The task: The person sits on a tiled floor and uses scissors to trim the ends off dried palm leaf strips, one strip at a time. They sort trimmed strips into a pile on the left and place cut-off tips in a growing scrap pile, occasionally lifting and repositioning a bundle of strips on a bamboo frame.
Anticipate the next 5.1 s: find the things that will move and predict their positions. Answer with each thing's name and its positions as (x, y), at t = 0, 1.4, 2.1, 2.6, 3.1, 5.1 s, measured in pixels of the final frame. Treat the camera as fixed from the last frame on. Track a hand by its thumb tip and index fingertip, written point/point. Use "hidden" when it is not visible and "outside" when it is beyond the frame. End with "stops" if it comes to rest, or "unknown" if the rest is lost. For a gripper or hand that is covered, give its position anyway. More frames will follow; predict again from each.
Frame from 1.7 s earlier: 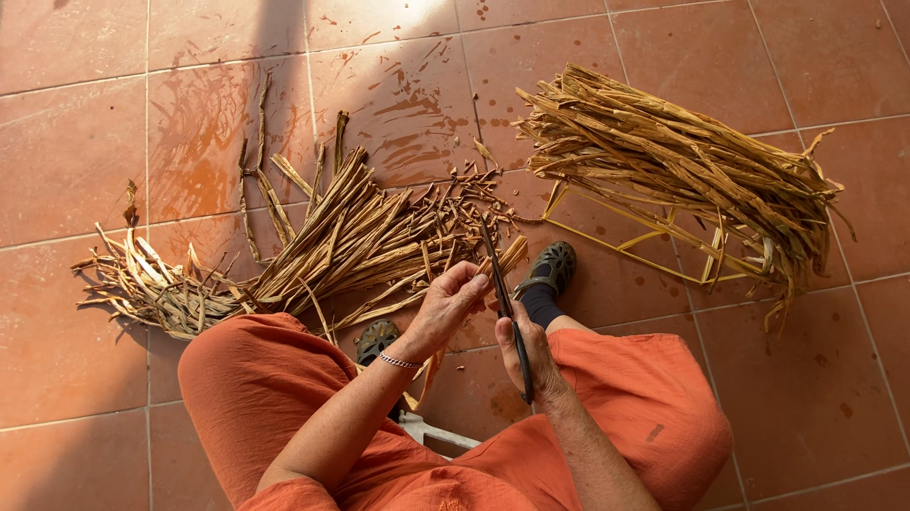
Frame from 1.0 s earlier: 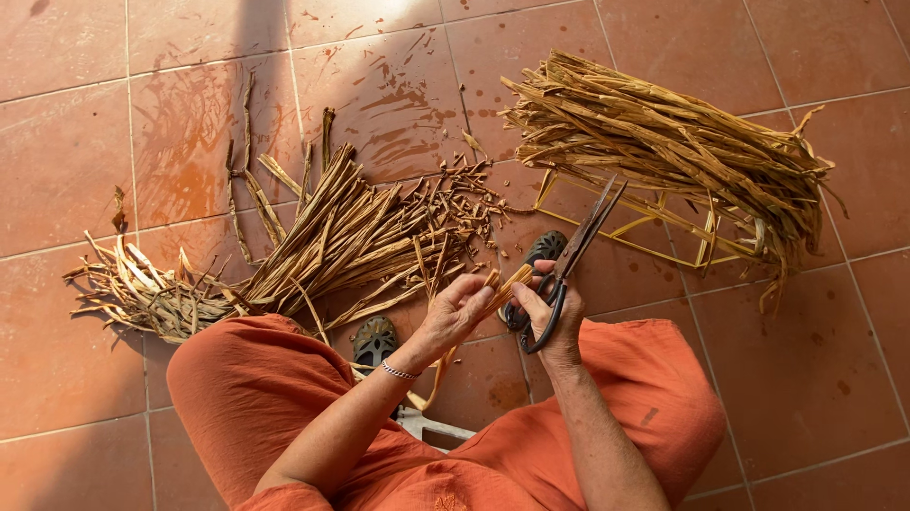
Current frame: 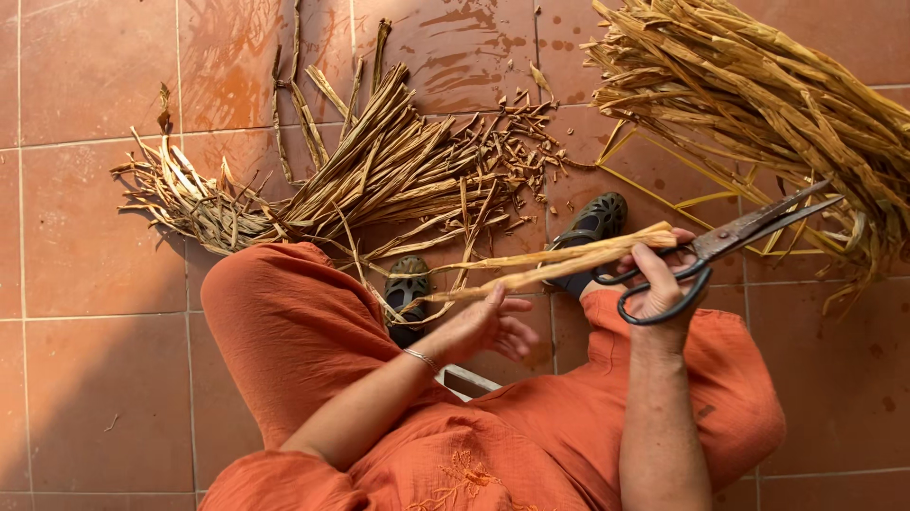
black-handled scissors: (711, 246) (651, 283) (595, 260) (600, 246) stops
small bunch of dried palm strips: (533, 270) (511, 279) (494, 280) (496, 274) (490, 299) hidden
dried palm leaf strip: hidden (363, 194) (471, 194) (490, 216) (461, 203) hidden
left hand: (497, 280)/(527, 306) (319, 112)/(339, 107) (469, 208)/(477, 195) (452, 242)/(468, 223) (439, 225)/(450, 212) outside
right hand: (643, 248)/(671, 231) (620, 287)/(634, 267) (577, 274)/(589, 267) (619, 264)/(579, 245) (601, 261)/(571, 266) (580, 272)/(604, 260)

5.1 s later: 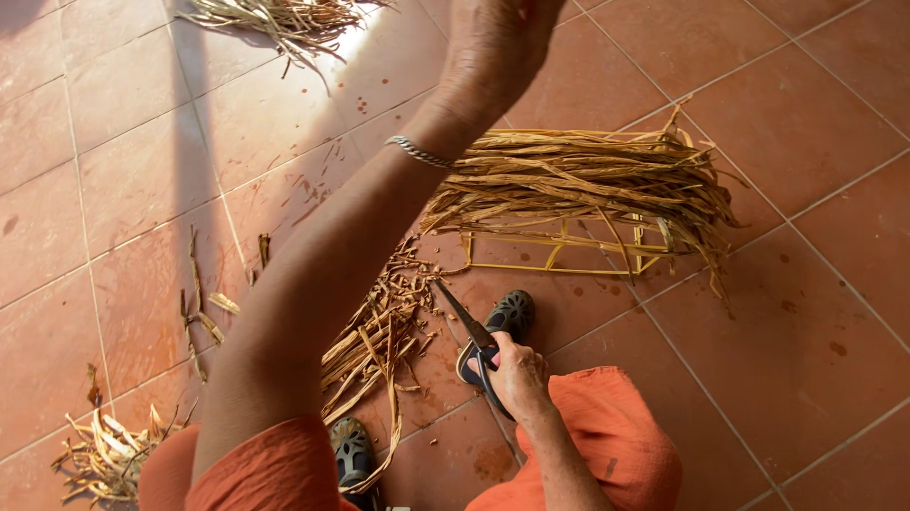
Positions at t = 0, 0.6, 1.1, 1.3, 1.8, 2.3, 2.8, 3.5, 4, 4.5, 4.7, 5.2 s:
black-handled scissors: (479, 338) (495, 358) (506, 338) (504, 334) (483, 359) (486, 356) (468, 351) (459, 358) (451, 375) (443, 380) (443, 379) (454, 372)
small bunch of dried palm strips: hidden hidden (398, 391) (398, 391) (394, 405) (387, 377) (378, 380) (383, 391) (369, 404) (376, 406) (376, 406) (378, 423)
left hand: outside/(566, 4) (725, 119)/(762, 57) (406, 166)/(410, 157) (332, 254)/(336, 247) (416, 377)/(415, 361) (402, 348)/(404, 348) (411, 355)/(416, 345) (415, 364)/(419, 361) (406, 347)/(413, 345) (408, 351)/(414, 354) (409, 351)/(415, 354) (407, 359)/(412, 368)
right hand: (470, 363)/(488, 342) (483, 367)/(502, 349) (495, 362)/(517, 341) (489, 359)/(512, 339) (473, 388)/(493, 358) (470, 375)/(484, 362) (469, 361)/(463, 356) (457, 366)/(460, 370) (440, 391)/(452, 364) (437, 394)/(445, 383) (437, 393)/(449, 390) (448, 378)/(451, 382)

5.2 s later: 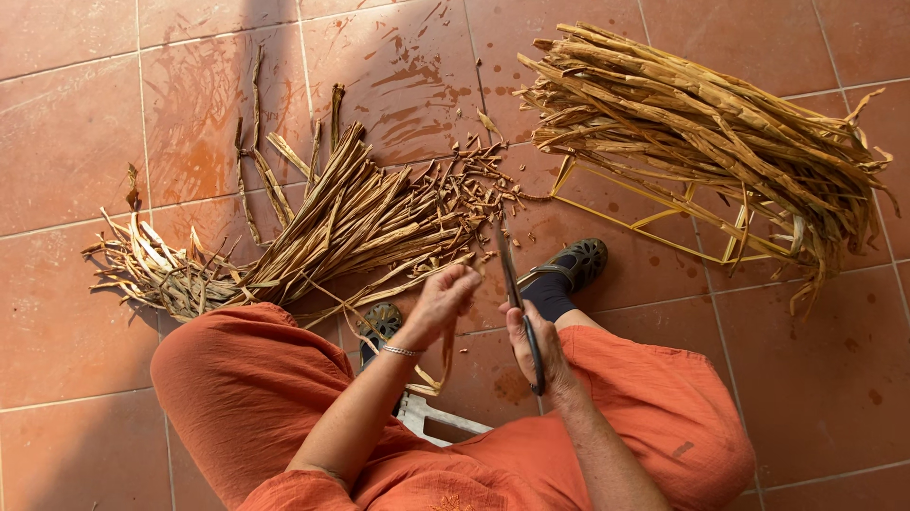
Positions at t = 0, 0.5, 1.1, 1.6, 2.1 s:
small bunch of dried palm strips: (449, 334) (400, 328) (441, 324) (445, 321) (451, 324)
left hand: (470, 274)/(471, 284) (421, 270)/(423, 272) (468, 271)/(470, 271) (467, 262)/(470, 263) (478, 268)/(480, 272)
right hand: (515, 309)/(507, 311) (524, 310)/(512, 317) (525, 313)/(515, 324) (499, 314)/(498, 309) (495, 313)/(502, 311)

